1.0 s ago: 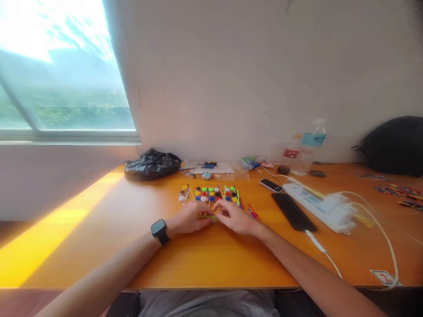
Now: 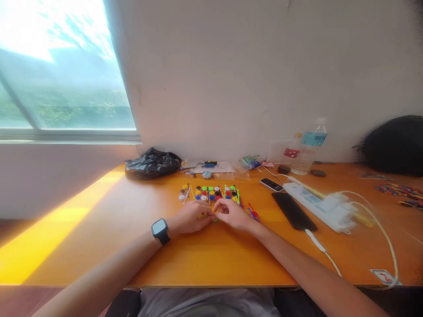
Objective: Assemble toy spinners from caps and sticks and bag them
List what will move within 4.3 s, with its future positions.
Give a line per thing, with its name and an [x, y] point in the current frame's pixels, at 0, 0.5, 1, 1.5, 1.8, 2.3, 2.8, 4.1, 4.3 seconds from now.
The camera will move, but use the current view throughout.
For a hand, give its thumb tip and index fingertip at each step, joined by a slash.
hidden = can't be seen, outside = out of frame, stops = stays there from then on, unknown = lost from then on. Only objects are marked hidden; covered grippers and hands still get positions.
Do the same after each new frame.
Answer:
green plastic stick: [213, 214] [214, 214] [214, 213] [214, 212] [214, 212] [222, 212] [226, 216] [211, 216] [211, 217]
left hand: [214, 217]/[214, 220] [212, 218]/[211, 224] [212, 219]/[212, 221] [203, 193]/[202, 200] [194, 187]/[194, 193] [207, 204]/[208, 207] [217, 218]/[222, 208] [213, 219]/[213, 220] [212, 219]/[211, 220]
right hand: [216, 216]/[215, 213] [217, 217]/[215, 215] [218, 216]/[216, 214] [220, 196]/[223, 209] [222, 195]/[226, 204] [229, 215]/[231, 215] [218, 209]/[222, 210] [221, 218]/[221, 218] [221, 218]/[221, 218]

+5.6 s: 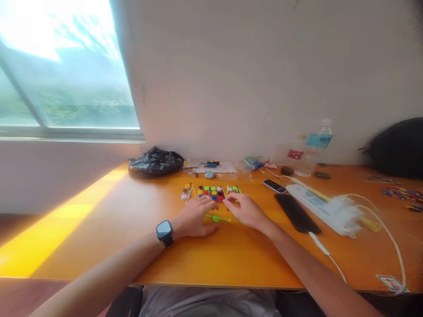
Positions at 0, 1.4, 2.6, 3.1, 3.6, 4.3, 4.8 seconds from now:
green plastic stick: [218, 217] [218, 217] [260, 231] [249, 220] hidden hidden hidden
yellow round cap: [186, 192] hidden [198, 199] [213, 223] stops
left hand: [218, 226]/[218, 212] [187, 186]/[191, 184] [206, 202]/[208, 198] [216, 230]/[217, 222] [192, 187]/[194, 185] [195, 192]/[197, 196] [194, 192]/[193, 198]
right hand: [224, 201]/[225, 206] [218, 215]/[212, 210] [249, 225]/[245, 225] [255, 224]/[251, 218] [240, 212]/[239, 212] [236, 211]/[237, 213] [235, 211]/[237, 213]

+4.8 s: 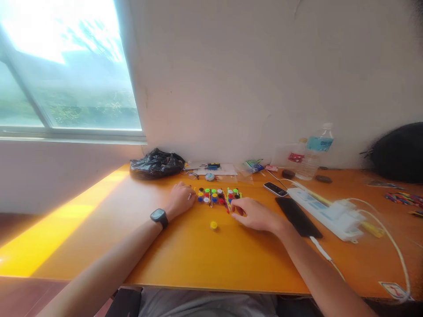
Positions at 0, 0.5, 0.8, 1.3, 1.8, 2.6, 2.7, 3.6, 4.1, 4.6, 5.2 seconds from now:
yellow plastic stick: [195, 193] [195, 192] [194, 185] [215, 205] [216, 221] stops
left hand: [195, 194]/[194, 200] [191, 194]/[195, 194] [193, 188]/[195, 189] [211, 210]/[213, 208] [216, 225]/[216, 223] [216, 226]/[216, 223] [216, 226]/[215, 225] [217, 223]/[215, 226] [212, 204]/[212, 208] [196, 185]/[195, 197] [187, 180]/[178, 192]
right hand: [236, 214]/[238, 216] [235, 215]/[236, 217] [233, 212]/[234, 214] [224, 209]/[216, 202] [219, 219]/[222, 227] [218, 222]/[225, 229] [219, 222]/[225, 229] [220, 219]/[225, 224] [221, 205]/[222, 211] [223, 199]/[226, 210] [220, 204]/[222, 214]

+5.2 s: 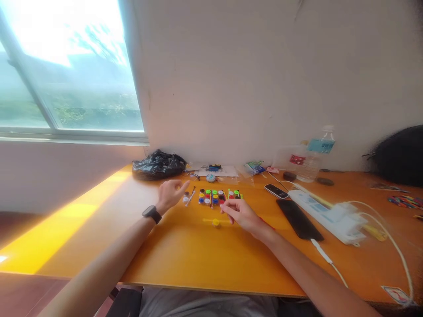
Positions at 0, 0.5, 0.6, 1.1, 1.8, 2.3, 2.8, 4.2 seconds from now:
yellow plastic stick: [217, 220] [217, 220] [217, 220] [217, 220] [217, 220] [217, 220] [217, 220] [217, 229]
right hand: [220, 205]/[223, 215] [221, 205]/[223, 215] [220, 205]/[223, 215] [220, 206]/[223, 215] [220, 206]/[224, 215] [220, 207]/[224, 216] [219, 208]/[224, 216] [224, 232]/[222, 228]

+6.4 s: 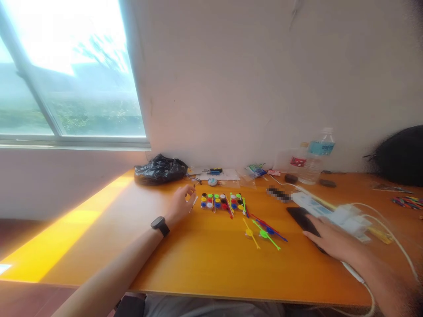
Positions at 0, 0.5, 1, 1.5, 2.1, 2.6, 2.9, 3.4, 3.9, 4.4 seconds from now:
black round cap: hidden hidden [211, 211] [222, 227] [222, 232] stops
black plastic stick: [194, 189] [199, 185] [219, 223] [231, 217] [223, 215] [222, 221] [224, 226] [224, 230] stops
large black smartphone: [303, 220] [308, 224] [317, 230] stops
left hand: [194, 194]/[195, 193] [199, 194]/[199, 194] [225, 217]/[217, 216] [228, 235]/[228, 228] [222, 218]/[225, 219] [220, 224]/[225, 226] [222, 229]/[225, 231] [223, 232]/[220, 235] [222, 232]/[219, 236] [220, 233]/[217, 236]
right hand: [305, 228]/[305, 216] [278, 207]/[274, 200] [225, 213]/[221, 215] [237, 211]/[238, 211] [228, 217]/[228, 216] [227, 223]/[227, 223] [228, 230]/[227, 228] [228, 231]/[226, 231] [228, 232]/[226, 232] [228, 225]/[228, 226]

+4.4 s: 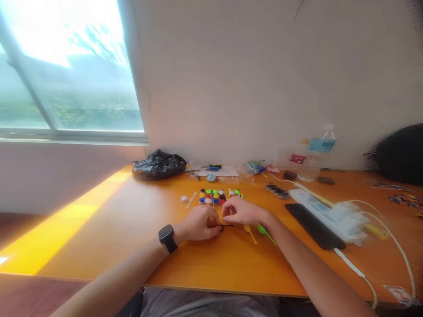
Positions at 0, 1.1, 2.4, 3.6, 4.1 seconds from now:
white plastic stick: [192, 200] [192, 200] [194, 196] [210, 216] [232, 214]
left hand: [218, 228]/[215, 231] [217, 207]/[219, 210] [193, 198]/[192, 199] [200, 184]/[200, 185] [215, 198]/[212, 199]
right hand: [226, 220]/[226, 221] [224, 207]/[224, 210] [223, 205]/[223, 209] [215, 205]/[212, 204] [232, 208]/[228, 206]

